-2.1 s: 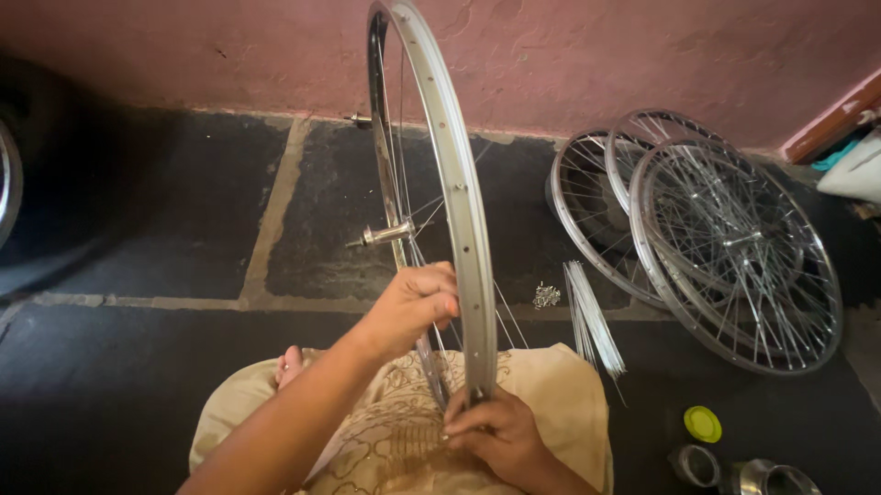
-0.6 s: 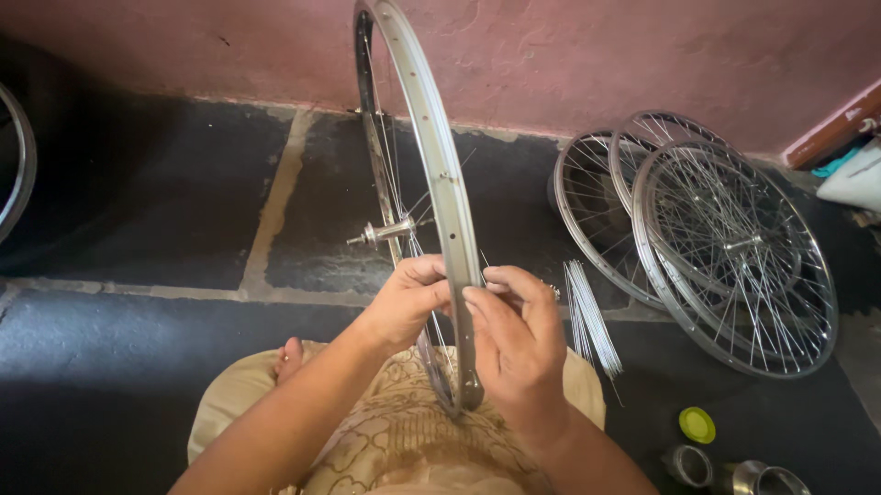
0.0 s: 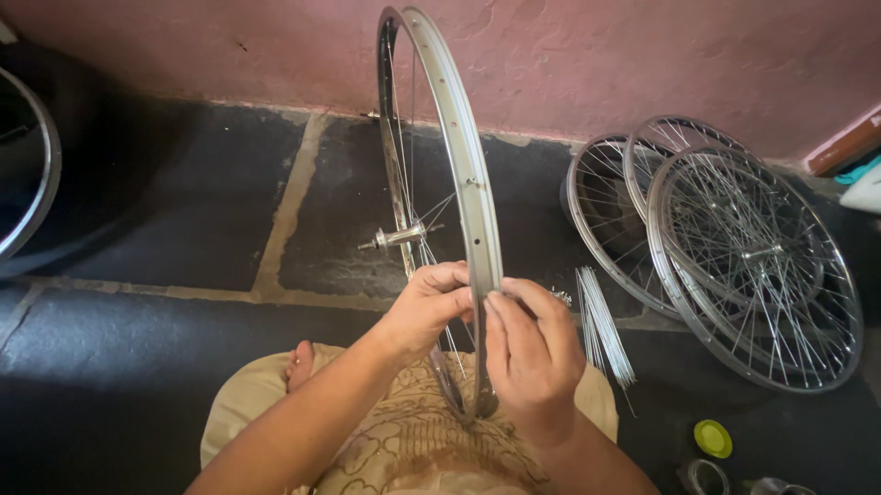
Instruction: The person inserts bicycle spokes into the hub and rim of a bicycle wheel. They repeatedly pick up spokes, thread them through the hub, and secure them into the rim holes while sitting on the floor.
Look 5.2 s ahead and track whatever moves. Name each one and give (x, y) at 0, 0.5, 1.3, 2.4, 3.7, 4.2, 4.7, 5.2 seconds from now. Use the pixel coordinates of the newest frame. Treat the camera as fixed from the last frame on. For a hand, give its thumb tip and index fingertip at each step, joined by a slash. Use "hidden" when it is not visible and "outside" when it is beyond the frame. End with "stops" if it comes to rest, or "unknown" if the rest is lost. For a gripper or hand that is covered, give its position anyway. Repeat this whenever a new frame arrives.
partly laced silver bicycle wheel: (435, 224) (434, 225) (432, 222) (430, 227) (436, 224) (436, 222) (427, 223) (389, 195)
small metal spoke nipple: (487, 296) (486, 298) (483, 302) (471, 307) (481, 306) (482, 306) hidden hidden
left hand: (477, 293)/(489, 290) (475, 298)/(485, 290) (475, 294)/(491, 296) (463, 299)/(480, 296) (476, 289)/(502, 290) (478, 295)/(499, 287) (487, 337)/(463, 255) (315, 280)/(333, 213)
right hand: (493, 303)/(496, 289) (495, 322)/(489, 302) (500, 342)/(509, 313) (481, 394)/(505, 348) (483, 389)/(495, 341) (483, 390)/(504, 347) (458, 393)/(483, 346) (443, 341)/(457, 297)

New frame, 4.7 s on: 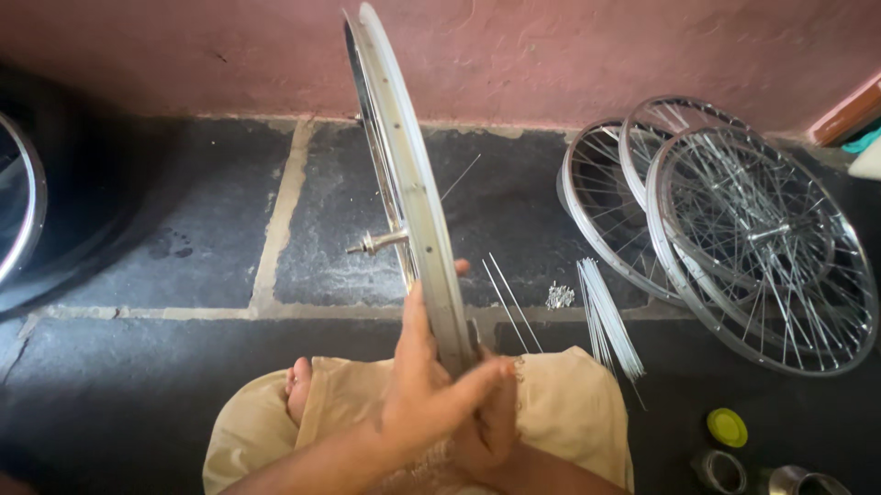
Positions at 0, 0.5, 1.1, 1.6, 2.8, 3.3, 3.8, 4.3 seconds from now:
partly laced silver bicycle wheel: (413, 231) (369, 206) (392, 211) (388, 202) (398, 200) (380, 220) (338, 236) (333, 213)
left hand: (481, 351)/(451, 266) (295, 302)/(309, 230) (286, 299)/(310, 243) (292, 287)/(316, 226) (329, 360)/(341, 306) (355, 295)/(351, 239) (282, 403)/(277, 319) (256, 375)/(253, 268)
right hand: (458, 404)/(481, 354) (440, 349)/(453, 303) (413, 292)/(405, 266) (397, 253)/(388, 240) (405, 208)/(398, 200) (370, 246)/(364, 239) (474, 309)/(470, 300) (551, 313)/(553, 312)

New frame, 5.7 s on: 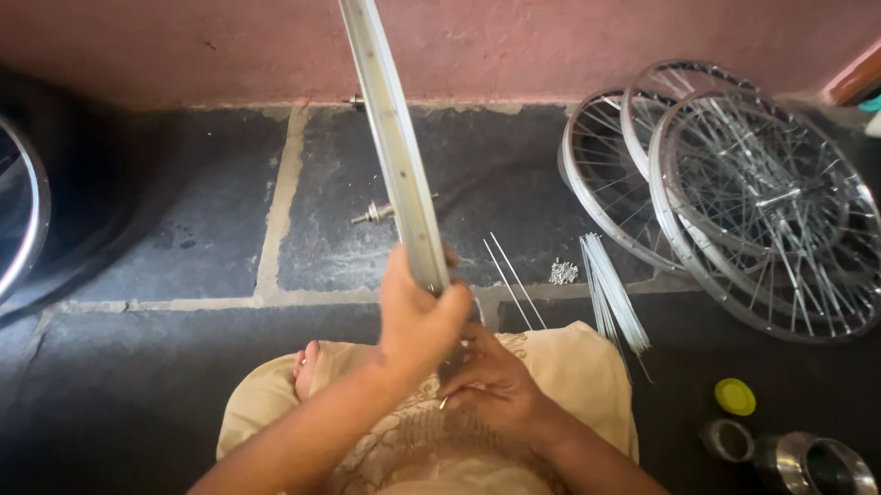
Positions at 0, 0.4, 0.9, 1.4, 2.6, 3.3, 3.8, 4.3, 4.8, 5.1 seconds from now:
partly laced silver bicycle wheel: (406, 203) (420, 211) stops
small metal spoke nipple: (443, 404) (456, 418) (453, 417) (455, 428) (469, 282) (464, 276) (457, 285) stops
left hand: (458, 286)/(447, 258) (457, 304)/(487, 286) (467, 284)/(478, 290) (462, 290)/(467, 300) (464, 274)/(478, 268) (454, 276)/(464, 268) (451, 280)/(462, 272) (458, 276)/(474, 277) (461, 274)/(480, 270) (457, 281)/(474, 277)
right hand: (446, 406)/(446, 395) (460, 421)/(462, 410) (459, 423)/(459, 413) (461, 424)/(461, 417) (477, 293)/(473, 275) (467, 293)/(469, 276) (454, 306)/(462, 288) (478, 315)/(471, 287) (490, 327)/(491, 299) (464, 373)/(511, 349)

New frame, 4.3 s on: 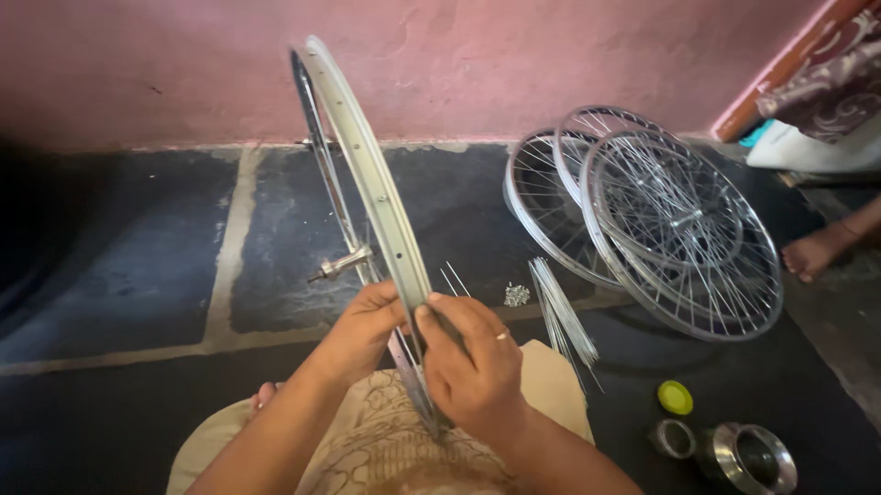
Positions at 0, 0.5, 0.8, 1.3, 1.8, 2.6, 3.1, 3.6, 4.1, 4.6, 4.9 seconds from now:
partly laced silver bicycle wheel: (374, 247) (371, 247) (373, 247) (375, 243) (376, 244) (382, 244) (372, 242) (303, 239) (321, 246) (335, 242) (331, 232)
left hand: (414, 303)/(429, 303) (417, 300)/(434, 296) (414, 307)/(429, 303) (413, 308)/(427, 302) (411, 305)/(424, 304) (421, 313)/(433, 304) (374, 303)/(382, 264) (227, 348)/(222, 278) (235, 373)/(236, 310) (241, 366)/(248, 302) (239, 336)/(244, 272)
right hand: (434, 336)/(425, 309) (447, 348)/(445, 320) (425, 398)/(466, 366) (424, 400)/(460, 367) (422, 397)/(455, 367) (428, 405)/(444, 384) (382, 404)/(407, 358) (387, 285)/(399, 249) (396, 274)/(405, 256) (387, 290)/(381, 283) (378, 313)/(363, 293)

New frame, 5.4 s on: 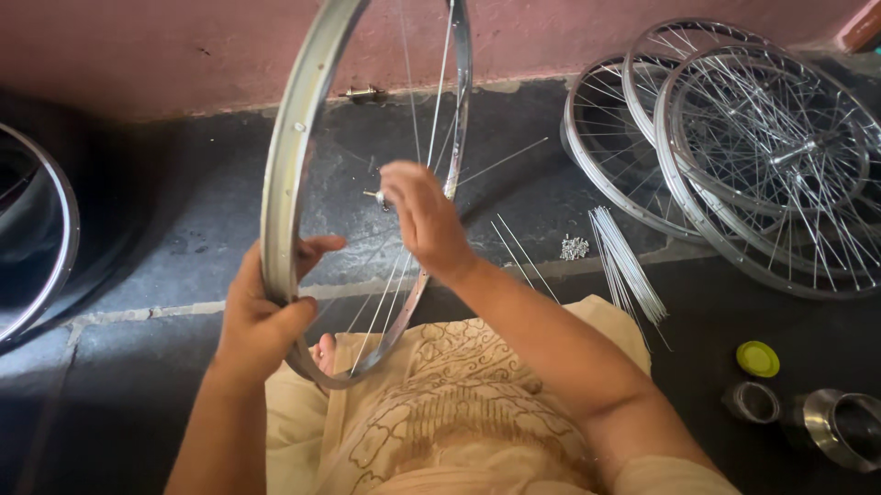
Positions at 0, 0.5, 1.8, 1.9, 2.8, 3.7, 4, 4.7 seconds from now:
partly laced silver bicycle wheel: (372, 186) (375, 189) (381, 194) (383, 203) (369, 198) (376, 184) (411, 177) (455, 186)
left hand: (306, 307)/(307, 241) (321, 326)/(321, 259) (346, 287)/(316, 222) (344, 293)/(349, 239) (300, 360)/(289, 288) (321, 321)/(317, 285) (423, 257)/(413, 226) (493, 247)/(507, 239)
right hand: (392, 203)/(379, 181) (397, 215)/(369, 181) (375, 228)/(371, 218) (367, 242)/(361, 232) (569, 249)/(572, 240) (547, 219)/(550, 218) (497, 325)/(491, 323) (489, 395)/(488, 387)

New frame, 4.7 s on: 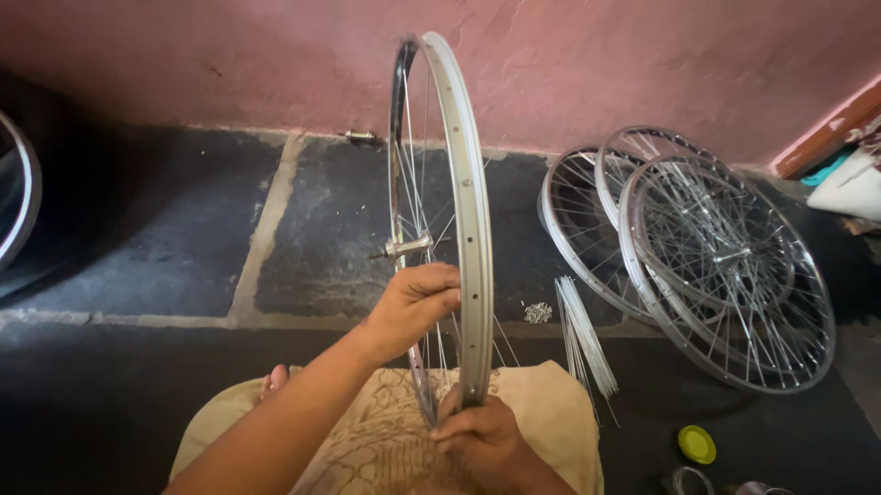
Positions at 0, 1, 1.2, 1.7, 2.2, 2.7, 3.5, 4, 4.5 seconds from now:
partly laced silver bicycle wheel: (436, 237) (405, 241) (405, 239) (416, 240) (418, 244) (413, 245) (403, 249) stops
small metal spoke nipple: (434, 439) (427, 462) (423, 444) (433, 415) (446, 377) (463, 327) (429, 312) (429, 307) (434, 301)
left hand: (463, 298)/(478, 292) (439, 311)/(449, 316) (443, 305)/(450, 315) (446, 311)/(452, 316) (437, 312)/(444, 316) (439, 302)/(449, 302) (428, 296)/(443, 294) stops
right hand: (438, 446)/(438, 438) (434, 459)/(432, 454) (435, 453)/(432, 449) (428, 467)/(426, 457) (509, 397)/(504, 386) (472, 330)/(470, 315) (438, 317)/(438, 305) stops

